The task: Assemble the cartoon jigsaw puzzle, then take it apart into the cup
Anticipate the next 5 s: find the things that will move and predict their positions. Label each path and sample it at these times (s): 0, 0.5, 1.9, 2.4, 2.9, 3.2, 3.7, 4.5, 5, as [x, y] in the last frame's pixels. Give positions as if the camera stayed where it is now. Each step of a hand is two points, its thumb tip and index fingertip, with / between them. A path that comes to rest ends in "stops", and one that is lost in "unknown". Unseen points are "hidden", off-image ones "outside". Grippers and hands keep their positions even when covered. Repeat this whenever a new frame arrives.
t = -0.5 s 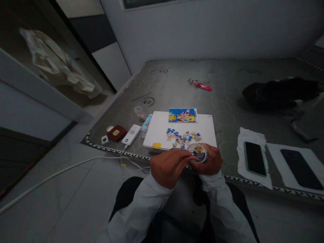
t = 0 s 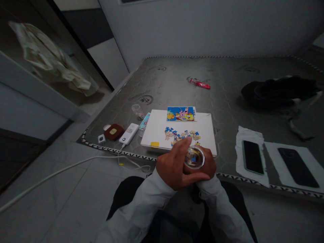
clear plastic cup: [194, 159] [193, 167] [187, 164] [189, 163] [190, 163] [189, 162] [189, 161] [192, 163] [192, 162]
left hand: [207, 173]/[191, 140] [199, 170]/[191, 149] [195, 165]/[188, 148] [195, 164]/[190, 148] [196, 165]/[189, 148] [195, 164]/[190, 148] [195, 164]/[188, 147] [196, 164]/[193, 149] [195, 164]/[193, 150]
right hand: [184, 162]/[195, 147] [198, 171]/[194, 152] [182, 175]/[188, 156] [185, 177]/[185, 169] [185, 171]/[187, 178] [182, 175]/[190, 175] [179, 173]/[191, 153] [183, 175]/[196, 154] [182, 176]/[196, 154]

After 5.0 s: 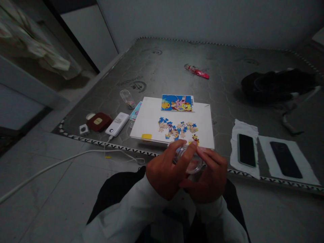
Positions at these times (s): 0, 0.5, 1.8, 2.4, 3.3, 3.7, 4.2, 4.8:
clear plastic cup: [191, 160] [190, 159] [184, 155] stops
left hand: [195, 161]/[193, 145] [196, 161]/[193, 144] [187, 157]/[183, 139] [185, 157]/[182, 139] [186, 157]/[180, 139] stops
right hand: [180, 177]/[197, 150] [180, 176]/[196, 149] [175, 169]/[186, 144] [175, 166]/[185, 144] [175, 165]/[183, 144] stops

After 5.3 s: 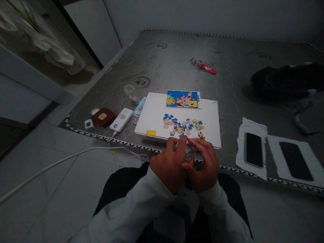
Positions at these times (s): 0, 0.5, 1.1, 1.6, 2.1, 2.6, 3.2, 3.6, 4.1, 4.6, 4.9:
clear plastic cup: [189, 153] [188, 153] [187, 154] [179, 148] [170, 148] [167, 149] [169, 151] [171, 151] [172, 152] [172, 152] [167, 148]
yellow and red puzzle piece: [201, 136] [201, 136] [201, 136] [201, 136] [202, 135] [198, 134] [179, 140] hidden hidden hidden hidden
small blue puzzle pieces: hidden hidden hidden hidden hidden hidden hidden [183, 135] [173, 146] [170, 148] hidden
left hand: [191, 155]/[185, 136] [191, 155]/[185, 137] [190, 158]/[184, 139] [182, 150]/[177, 132] [180, 150]/[170, 138] [175, 150]/[167, 139] [178, 153]/[169, 140] [179, 153]/[171, 140] [179, 153]/[173, 141] [178, 152]/[172, 140] [175, 150]/[167, 138]
right hand: [181, 161]/[188, 141] [181, 161]/[188, 140] [183, 178]/[184, 144] [202, 157]/[198, 151] [201, 138]/[202, 134] [197, 134]/[201, 134] [183, 143]/[178, 138] [185, 139]/[184, 137] [178, 150]/[175, 145] [176, 149]/[170, 146] [182, 132]/[181, 125]

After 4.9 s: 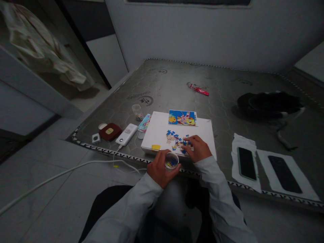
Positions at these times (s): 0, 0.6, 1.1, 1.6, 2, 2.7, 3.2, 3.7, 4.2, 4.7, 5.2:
bunch of cartoon puzzle pieces: [181, 144] [180, 144] [181, 144] [177, 145] [177, 146] [175, 148] [175, 148] [176, 146] [179, 145] [171, 157] hidden
right hand: [183, 146]/[182, 140] [181, 145]/[180, 142] [181, 144]/[182, 141] [177, 146]/[177, 143] [178, 145]/[179, 141] [175, 150]/[175, 148] [176, 150]/[176, 146] [176, 149]/[175, 146] [177, 147]/[179, 143] [175, 158]/[171, 154] [179, 143]/[178, 141]

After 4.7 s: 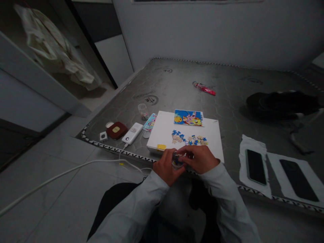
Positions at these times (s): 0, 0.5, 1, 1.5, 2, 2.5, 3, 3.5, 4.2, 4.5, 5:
clear plastic cup: [177, 162] [176, 161] [169, 160] [167, 159] [166, 157] [168, 156] [166, 156] stops
bunch of cartoon puzzle pieces: [177, 138] [177, 138] [175, 135] [174, 137] [174, 135] [168, 151] hidden hidden hidden hidden hidden
left hand: [181, 163]/[177, 151] [181, 162]/[175, 151] [175, 161]/[168, 152] [173, 160]/[165, 149] [173, 158]/[165, 148] [175, 157]/[167, 147] [172, 157]/[164, 147] stops
right hand: [181, 159]/[176, 154] [185, 144]/[184, 141] [174, 138]/[173, 132] [174, 138]/[172, 134] [174, 136]/[172, 135] [168, 152]/[166, 151] [177, 136]/[175, 132] [175, 134]/[174, 133] [176, 134]/[175, 132] [176, 134]/[176, 133] [175, 137]/[175, 136]

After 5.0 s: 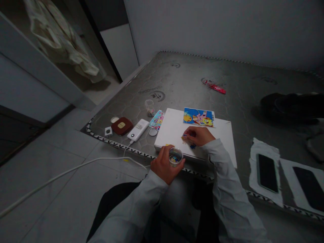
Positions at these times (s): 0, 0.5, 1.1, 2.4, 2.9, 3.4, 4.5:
bunch of blue and yellow puzzle pieces: [185, 137] [185, 138] [183, 139] [180, 150] [178, 153] hidden hidden
right hand: [185, 137]/[185, 136] [185, 138]/[185, 136] [184, 139]/[182, 138] [183, 154]/[177, 150] [184, 154]/[175, 148] [188, 138]/[190, 130] [189, 143]/[185, 135]

